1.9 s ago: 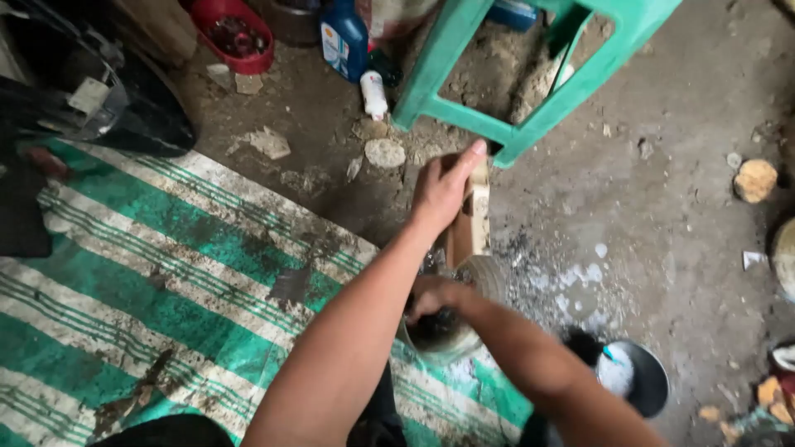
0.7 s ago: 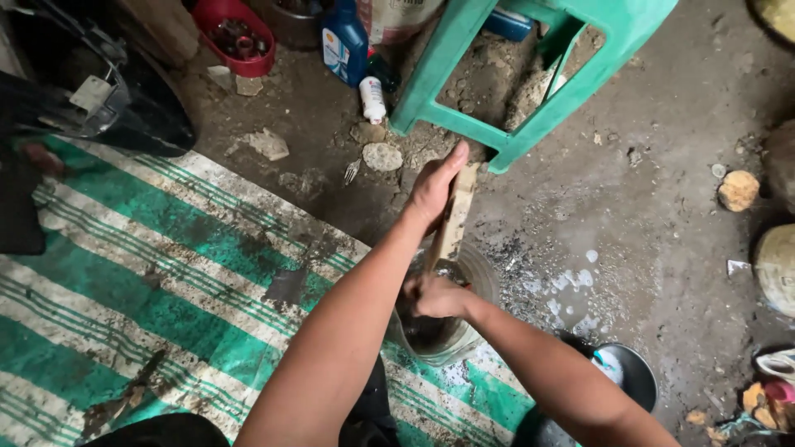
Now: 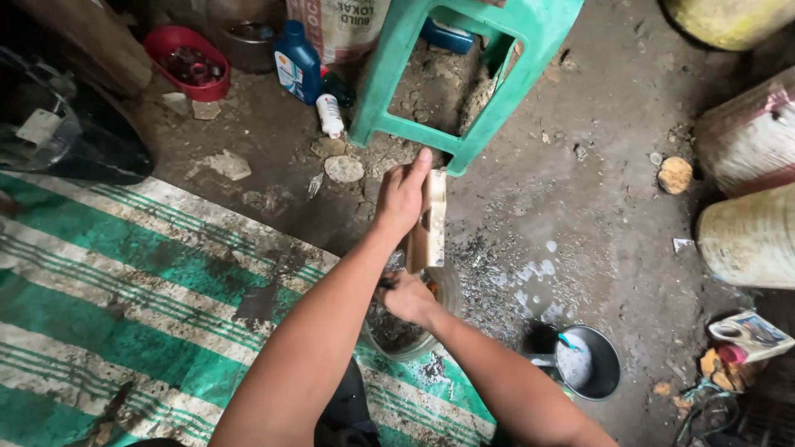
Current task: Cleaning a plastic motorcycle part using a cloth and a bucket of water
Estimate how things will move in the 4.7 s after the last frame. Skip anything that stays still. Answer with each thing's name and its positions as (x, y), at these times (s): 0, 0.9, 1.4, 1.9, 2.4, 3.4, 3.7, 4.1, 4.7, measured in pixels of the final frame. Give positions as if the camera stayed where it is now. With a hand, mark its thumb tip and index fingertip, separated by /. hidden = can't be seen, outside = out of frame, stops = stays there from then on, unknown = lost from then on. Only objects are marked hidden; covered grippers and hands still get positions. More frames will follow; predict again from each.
beige plastic motorcycle cover: (429, 223) (425, 225) (437, 220) (457, 231) (508, 275) (537, 314) (546, 323) (542, 321) (536, 308)
black cloth: (386, 284) (374, 294) (392, 286) (413, 277) (601, 276) (585, 270) (563, 255) (558, 270) (598, 282)
left hand: (426, 156)/(429, 200) (423, 155)/(428, 198) (445, 154)/(432, 186) (476, 163)/(460, 198) (507, 203)/(504, 231) (537, 242)/(536, 279) (549, 247)/(552, 285) (542, 239)/(543, 279) (533, 233)/(523, 259)
right hand: (374, 299)/(378, 300) (358, 320)/(372, 273) (360, 293)/(362, 290) (393, 278)/(410, 284) (638, 253)/(602, 254) (587, 259)/(592, 250) (567, 246)/(568, 246) (553, 269)/(551, 263) (592, 281)/(595, 262)

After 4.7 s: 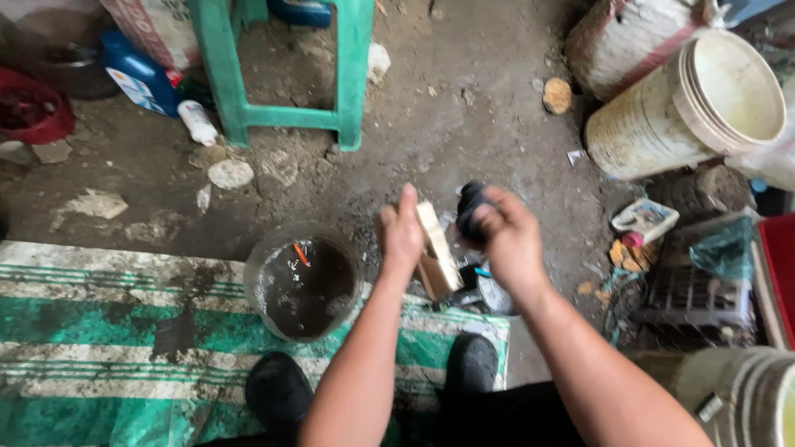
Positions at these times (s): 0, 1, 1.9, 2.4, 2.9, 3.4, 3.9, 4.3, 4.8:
beige plastic motorcycle cover: (435, 255) (423, 242) (431, 242) (427, 242) (427, 239) (440, 253) (445, 264) (440, 260) (435, 257)
black cloth: (471, 214) (463, 271) (458, 248) (468, 247) (463, 232) (440, 205) (500, 223) (533, 182) (457, 243)
left hand: (409, 185)/(416, 213) (396, 180)/(412, 212) (401, 180)/(419, 210) (383, 186)/(404, 214) (388, 180)/(407, 207) (421, 182)/(435, 216) (437, 192)/(434, 230) (434, 187)/(427, 214) (433, 173)/(425, 208)
right hand: (464, 214)/(465, 196) (452, 275)/(447, 264) (456, 228)/(449, 219) (469, 234)/(458, 225) (476, 225)/(454, 226) (444, 218)/(440, 193) (516, 202)/(506, 199) (555, 173)/(540, 165) (446, 241)/(452, 223)

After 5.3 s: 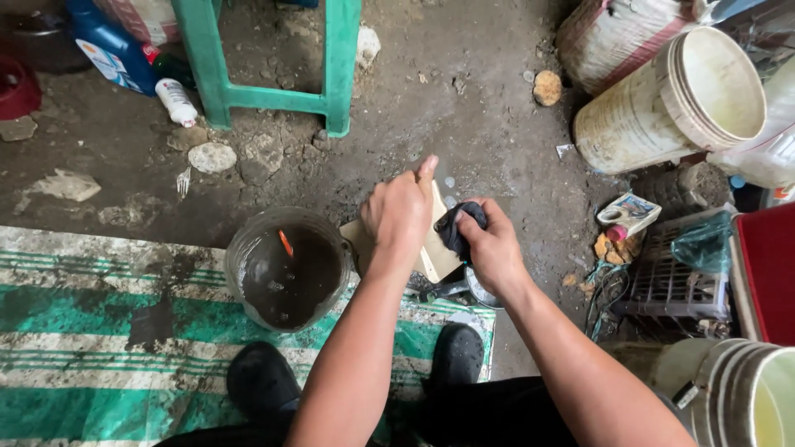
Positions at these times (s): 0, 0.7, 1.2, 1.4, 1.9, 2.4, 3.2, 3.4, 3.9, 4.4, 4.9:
beige plastic motorcycle cover: (431, 242) (435, 263) (424, 260) (418, 243) (447, 250) (441, 228) (440, 199) (447, 195) (445, 209) (457, 228) (447, 221)
black cloth: (460, 228) (461, 244) (448, 251) (484, 251) (502, 231) (507, 199) (455, 200) (437, 221) (540, 171) (482, 183) (470, 189)
left hand: (431, 158)/(421, 189) (457, 196)/(441, 219) (440, 182)/(426, 207) (413, 166)/(402, 199) (404, 169)/(417, 171) (403, 200)/(435, 162) (420, 221)/(436, 165) (420, 224)/(427, 163) (438, 253)/(442, 167) (459, 266)/(454, 175) (452, 252)/(448, 163)
right hand: (456, 214)/(457, 208) (448, 261)/(440, 239) (440, 254)/(434, 235) (478, 257)/(459, 230) (486, 229)/(479, 198) (511, 206)/(526, 174) (463, 213)/(458, 186) (432, 230)/(433, 203) (568, 158)/(568, 154) (483, 174)/(491, 158) (472, 198)/(474, 173)

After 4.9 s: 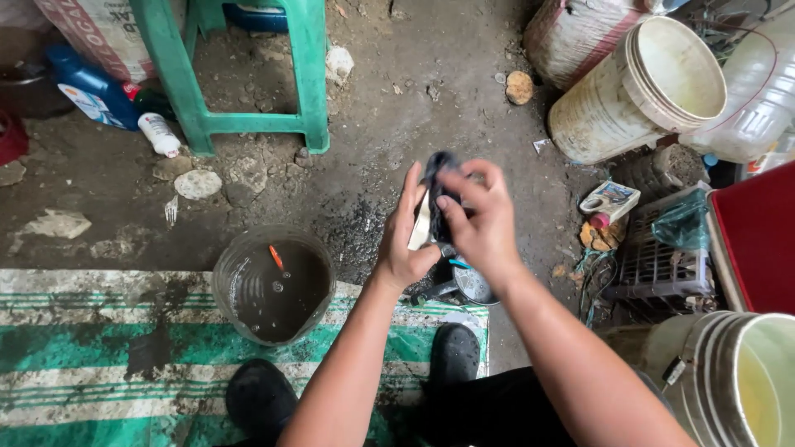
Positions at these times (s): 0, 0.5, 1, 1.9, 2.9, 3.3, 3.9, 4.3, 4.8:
beige plastic motorcycle cover: (422, 221) (413, 206) (412, 205) (451, 204) (441, 224) (444, 225) (437, 223) (425, 216) (421, 220)
black cloth: (440, 189) (494, 195) (496, 187) (498, 176) (468, 189) (476, 192) (476, 205) (477, 214) (464, 224)
left hand: (430, 250)/(417, 166) (376, 236)/(377, 154) (385, 244)/(392, 170) (416, 234)/(365, 163) (450, 266)/(421, 200) (449, 265)/(419, 191) (445, 264)/(427, 182) (436, 250)/(398, 177) (438, 248)/(401, 175)
right hand: (443, 196)/(441, 173) (502, 197)/(498, 151) (420, 219)/(459, 170) (499, 146)/(496, 173) (468, 189)/(470, 177) (445, 204)/(456, 195) (470, 182)/(457, 200) (495, 222)/(477, 201) (451, 222)/(451, 213)

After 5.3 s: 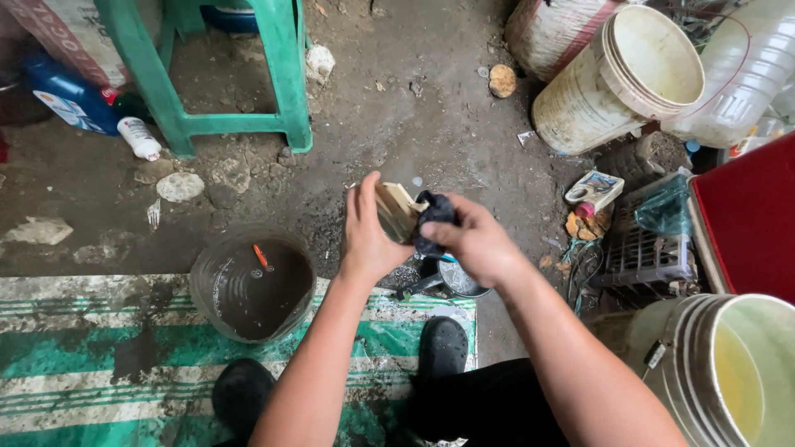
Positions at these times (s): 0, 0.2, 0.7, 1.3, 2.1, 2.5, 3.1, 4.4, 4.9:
beige plastic motorcycle cover: (396, 212) (395, 215) (402, 217) (402, 217) (410, 221) (416, 224) (414, 224) (434, 224) (425, 229)
black cloth: (434, 222) (431, 227) (452, 221) (445, 213) (469, 218) (482, 218) (465, 234) (487, 201) (445, 212)
left hand: (418, 241)/(376, 174) (418, 239)/(377, 179) (415, 246)/(381, 174) (412, 245)/(380, 172) (412, 241)/(415, 189) (417, 235)/(425, 195) (432, 235)/(429, 198) (423, 267)/(435, 181) (421, 263)/(428, 183)
right hand: (423, 231)/(421, 207) (416, 228)/(418, 218) (471, 218)/(451, 199) (438, 212)/(439, 211) (471, 207)/(464, 209) (486, 215)/(474, 211) (462, 234)/(451, 230) (503, 173)/(478, 170) (446, 205)/(444, 207)

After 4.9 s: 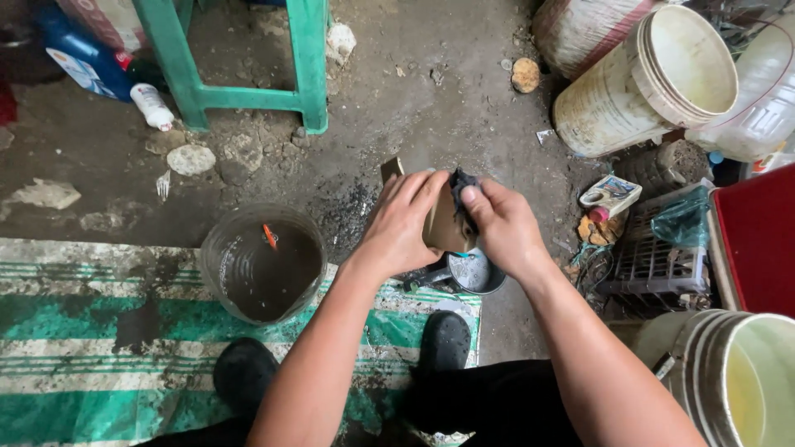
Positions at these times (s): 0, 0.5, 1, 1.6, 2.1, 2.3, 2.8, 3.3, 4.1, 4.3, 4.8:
beige plastic motorcycle cover: (442, 217) (389, 193) (365, 217) (376, 214) (408, 226) (411, 231) (405, 199) (396, 219) (316, 151) (197, 105) (143, 134)
black cloth: (463, 201) (410, 255) (422, 255) (469, 197) (451, 183) (430, 186) (387, 221) (462, 209) (450, 189) (349, 241) hidden
left hand: (435, 252)/(449, 170) (338, 180)/(351, 164) (313, 198)/(343, 145) (313, 189)/(358, 150) (357, 195)/(395, 155) (372, 203)/(410, 160) (374, 201)/(410, 161) (336, 192)/(392, 144) (255, 97)/(304, 76) (162, 36)/(204, 28) (20, 82)/(136, 29)
right hand: (466, 194)/(462, 196) (427, 257)/(411, 251) (431, 264)/(413, 243) (474, 201)/(473, 186) (448, 185)/(451, 166) (436, 192)/(434, 172) (396, 220)/(384, 208) (467, 188)/(452, 184) (456, 168)/(464, 186) (317, 214)/(347, 222) (286, 293)/(292, 288)

